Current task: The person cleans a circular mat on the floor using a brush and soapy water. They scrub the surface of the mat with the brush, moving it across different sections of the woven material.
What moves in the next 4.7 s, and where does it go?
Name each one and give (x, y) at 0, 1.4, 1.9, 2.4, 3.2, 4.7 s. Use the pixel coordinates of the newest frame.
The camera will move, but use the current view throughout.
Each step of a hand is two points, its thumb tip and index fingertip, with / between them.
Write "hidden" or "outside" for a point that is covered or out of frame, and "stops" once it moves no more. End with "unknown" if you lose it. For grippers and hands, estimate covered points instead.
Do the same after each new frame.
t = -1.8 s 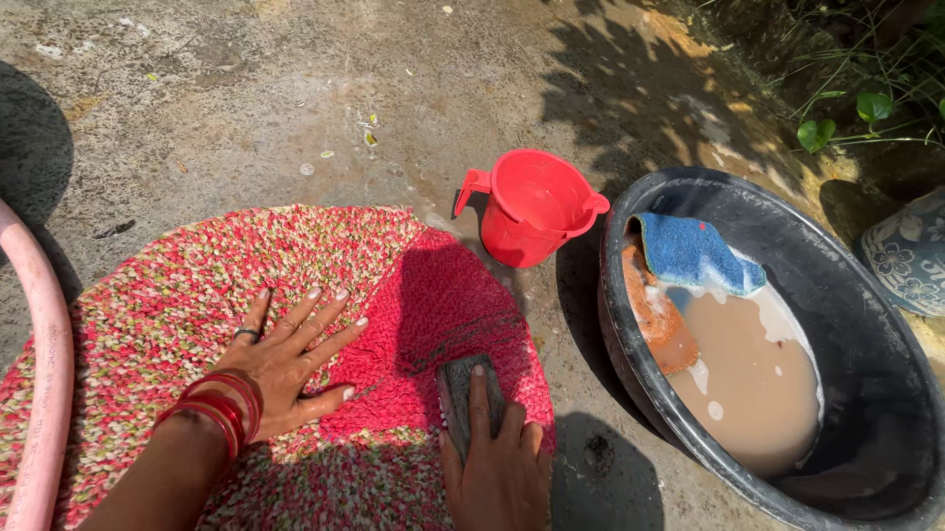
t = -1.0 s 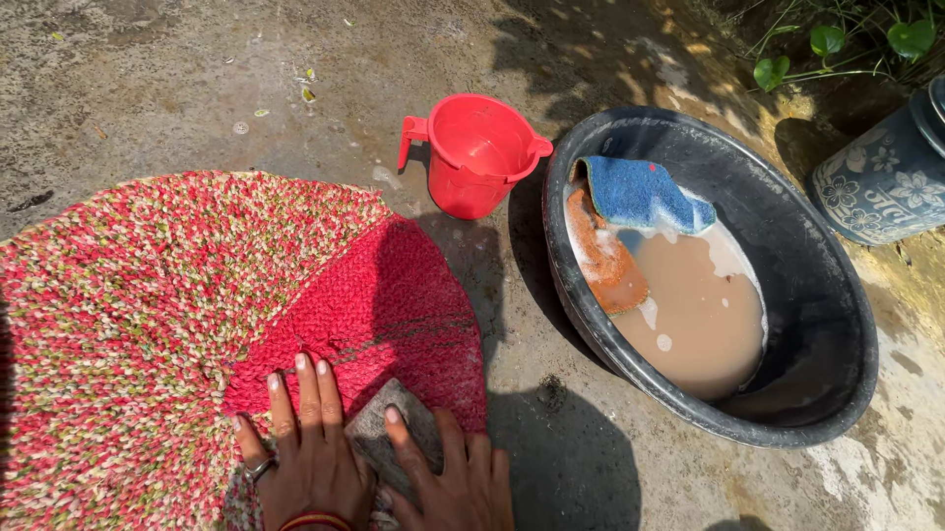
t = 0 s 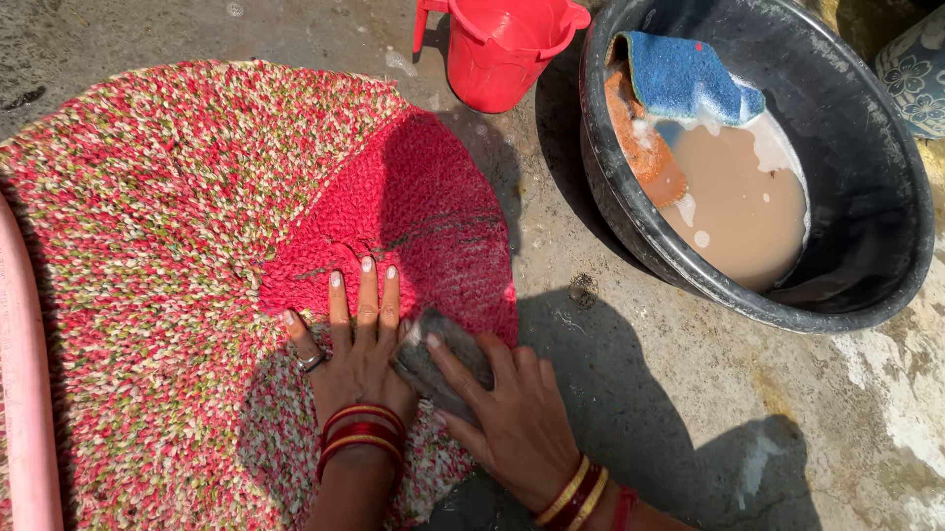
grey scrub brush: (442, 363) (448, 233) (437, 252) (417, 276) hidden (467, 296)
red plastic mug: (502, 44) (502, 44) (502, 44) (502, 44) (502, 44) (483, 159)
left hand: (400, 329)/(384, 275) (410, 394)/(387, 330) (418, 390)/(391, 325) (407, 361)/(383, 330) (431, 154)/(429, 120) (302, 183)/(294, 168)
right hand: (438, 414)/(430, 336) (438, 273)/(442, 208) (433, 295)/(435, 231) (403, 327)/(412, 251) (514, 135)/(516, 130) (572, 222)/(566, 205)

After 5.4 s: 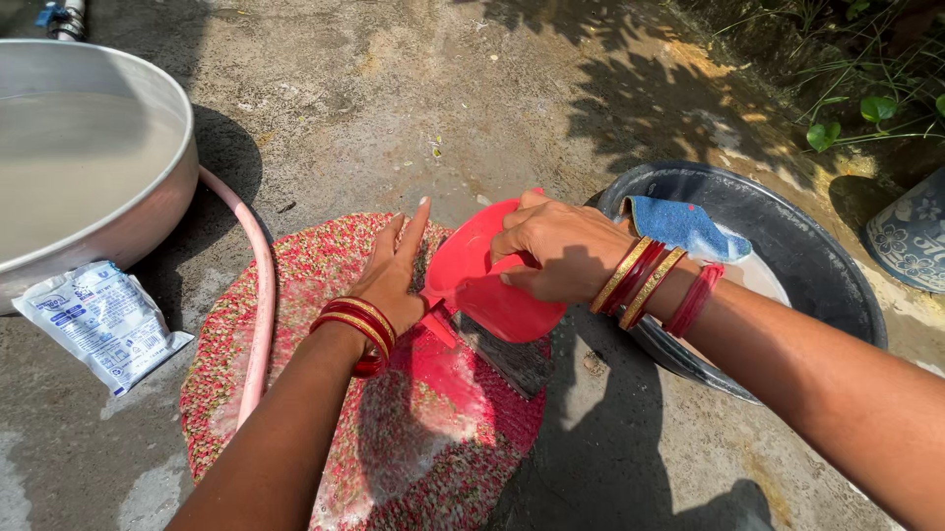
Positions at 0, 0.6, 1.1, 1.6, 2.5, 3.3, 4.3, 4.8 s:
grey scrub brush: (511, 355) (511, 355) (511, 355) (511, 355) (483, 322) (489, 324) (476, 405) (492, 376)
red plastic mug: (495, 274) (357, 284) (322, 260) (492, 203) (522, 194) stops
left hand: (419, 291)/(422, 200) (457, 340)/(456, 312) (395, 322)/(398, 295) (455, 246)/(465, 197) (447, 276)/(427, 248) (463, 379)/(436, 327) (461, 419)/(439, 366) (456, 381)/(436, 339)
right hand: (507, 280)/(500, 261) (458, 284)/(449, 287) (434, 283)/(415, 292) (524, 221)/(527, 217) (479, 347)/(478, 300) (483, 349)/(478, 307) (473, 425)/(456, 386) (480, 402)/(478, 352)

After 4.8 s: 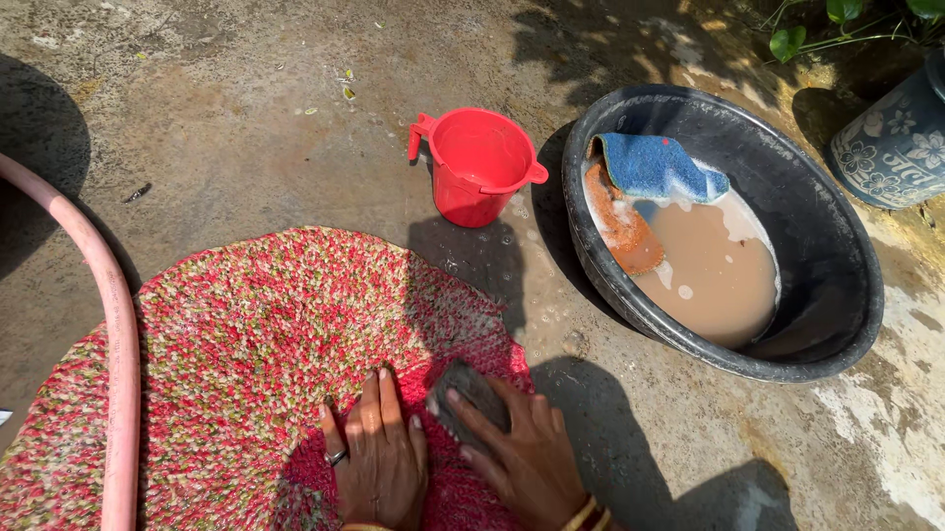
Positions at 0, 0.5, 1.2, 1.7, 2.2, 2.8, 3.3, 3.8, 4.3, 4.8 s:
grey scrub brush: (468, 404) (482, 383) (447, 365) (435, 354) (433, 369) (439, 280) (415, 295) (446, 285) (436, 295) (451, 284)
left hand: (426, 423)/(392, 374) (400, 380)/(382, 328) (409, 377)/(381, 324) (414, 374)/(385, 321) (405, 404)/(388, 349) stops
right hand: (464, 457)/(454, 396) (470, 430)/(460, 373) (454, 411)/(433, 363) (444, 391)/(415, 352) (447, 416)/(424, 374) (435, 304)/(428, 258) (418, 324)/(401, 275) (442, 315)/(439, 270) (436, 335)/(425, 290) (450, 316)/(439, 271)

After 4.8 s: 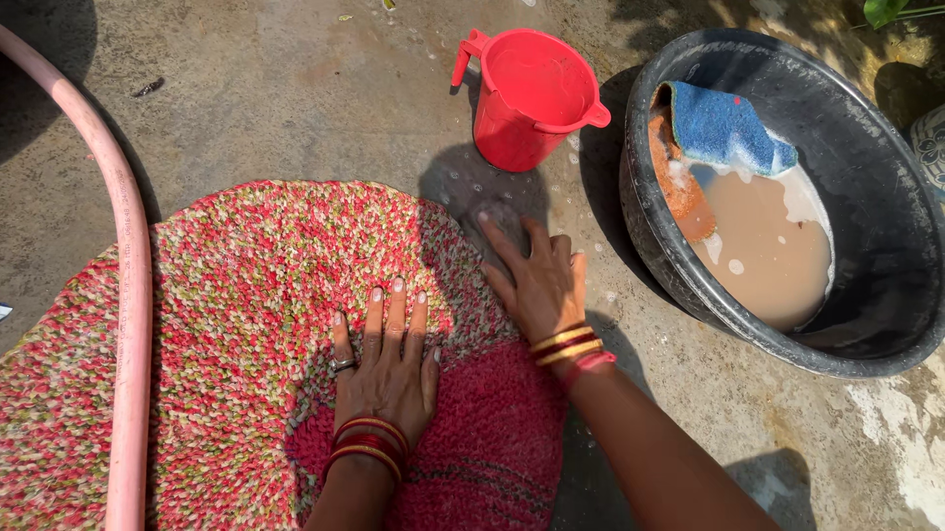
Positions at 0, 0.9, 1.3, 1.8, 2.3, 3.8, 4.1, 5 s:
grey scrub brush: (496, 236) (491, 302) (523, 429) (529, 304) (503, 284) (495, 311) (480, 352) (492, 434)
round red multicoloured woven mat: (278, 413) (272, 410) (295, 381) (307, 365) stops
left hand: (433, 357)/(416, 302) (356, 340)/(296, 287) (443, 326)/(433, 275) (450, 373)/(430, 309) (403, 398)/(386, 346) (447, 381)/(449, 327) (441, 372)/(437, 316) (421, 372)/(417, 322)
right hand: (483, 272)/(480, 222) (482, 341)/(488, 279) (499, 470)/(510, 400) (512, 340)/(518, 283) (491, 322)/(498, 267) (479, 346)/(483, 290) (477, 390)/(465, 336) (483, 491)/(462, 433)

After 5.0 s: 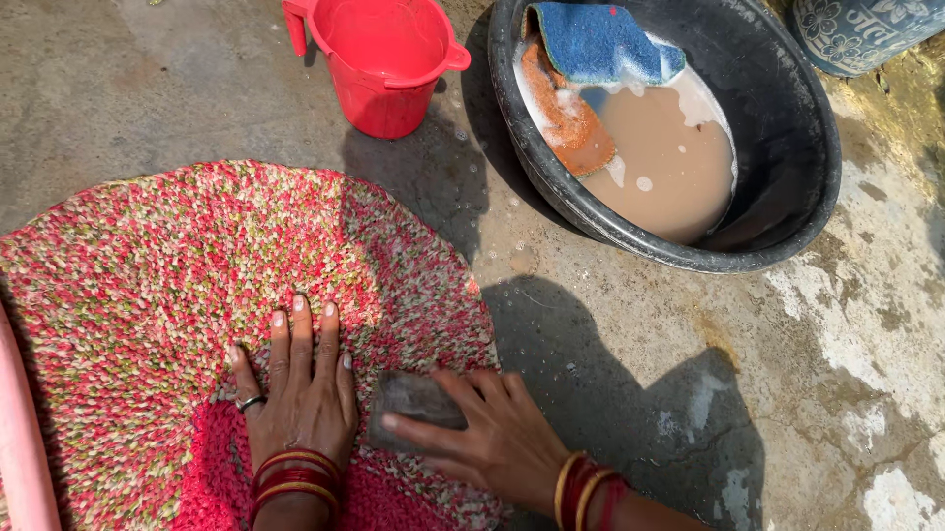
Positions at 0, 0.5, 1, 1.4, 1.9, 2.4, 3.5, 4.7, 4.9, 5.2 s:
grey scrub brush: (418, 413) (388, 398) (420, 428) (353, 315) (369, 293) (356, 272) (367, 355) (384, 380) (339, 207) (397, 372)
left hand: (341, 365)/(323, 315) (336, 367)/(298, 316) (333, 364)/(304, 313) (326, 375)/(299, 331) (332, 372)/(302, 322) (335, 369)/(307, 316) (336, 377)/(311, 321) (344, 389)/(315, 324) (337, 376)/(307, 323) (343, 374)/(313, 325)
right hand: (422, 470)/(381, 424) (388, 443)/(346, 400) (423, 478)/(379, 437) (366, 374)/(330, 323) (379, 342)/(352, 294) (362, 320)/(332, 265) (381, 408)/(339, 362) (405, 431)/(358, 395) (348, 260)/(326, 203) (411, 425)/(367, 380)

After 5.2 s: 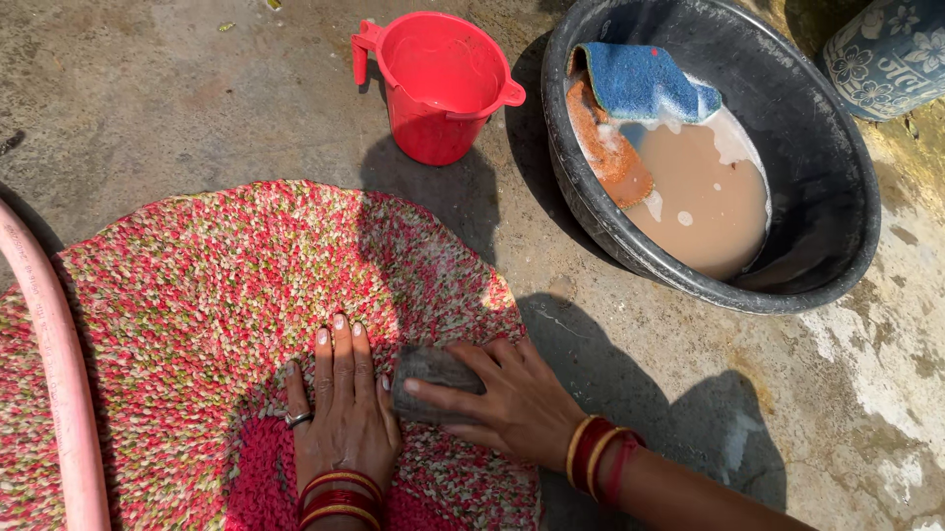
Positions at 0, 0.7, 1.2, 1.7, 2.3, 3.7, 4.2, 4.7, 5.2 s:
grey scrub brush: (436, 383) (469, 338) (418, 399) (445, 451) (410, 345) (429, 424) (422, 398) (389, 371) (409, 311)
round red multicoloured woven mat: (254, 403) (250, 388) (260, 347) stops
left hand: (380, 383)/(354, 333) (312, 348)/(305, 286) (344, 403)/(358, 330) (372, 391)/(360, 338) (368, 397)/(356, 349) (377, 391)/(364, 333) (370, 402)/(367, 331) (366, 397)/(356, 346) (378, 397)/(365, 341)
right hand: (447, 437)/(409, 389) (439, 392)/(452, 318) (418, 451)/(395, 393) (443, 500)/(409, 457) (425, 398)/(388, 354) (441, 487)/(405, 428) (435, 457)/(406, 398) (404, 439)/(372, 376) (418, 371)/(390, 311)

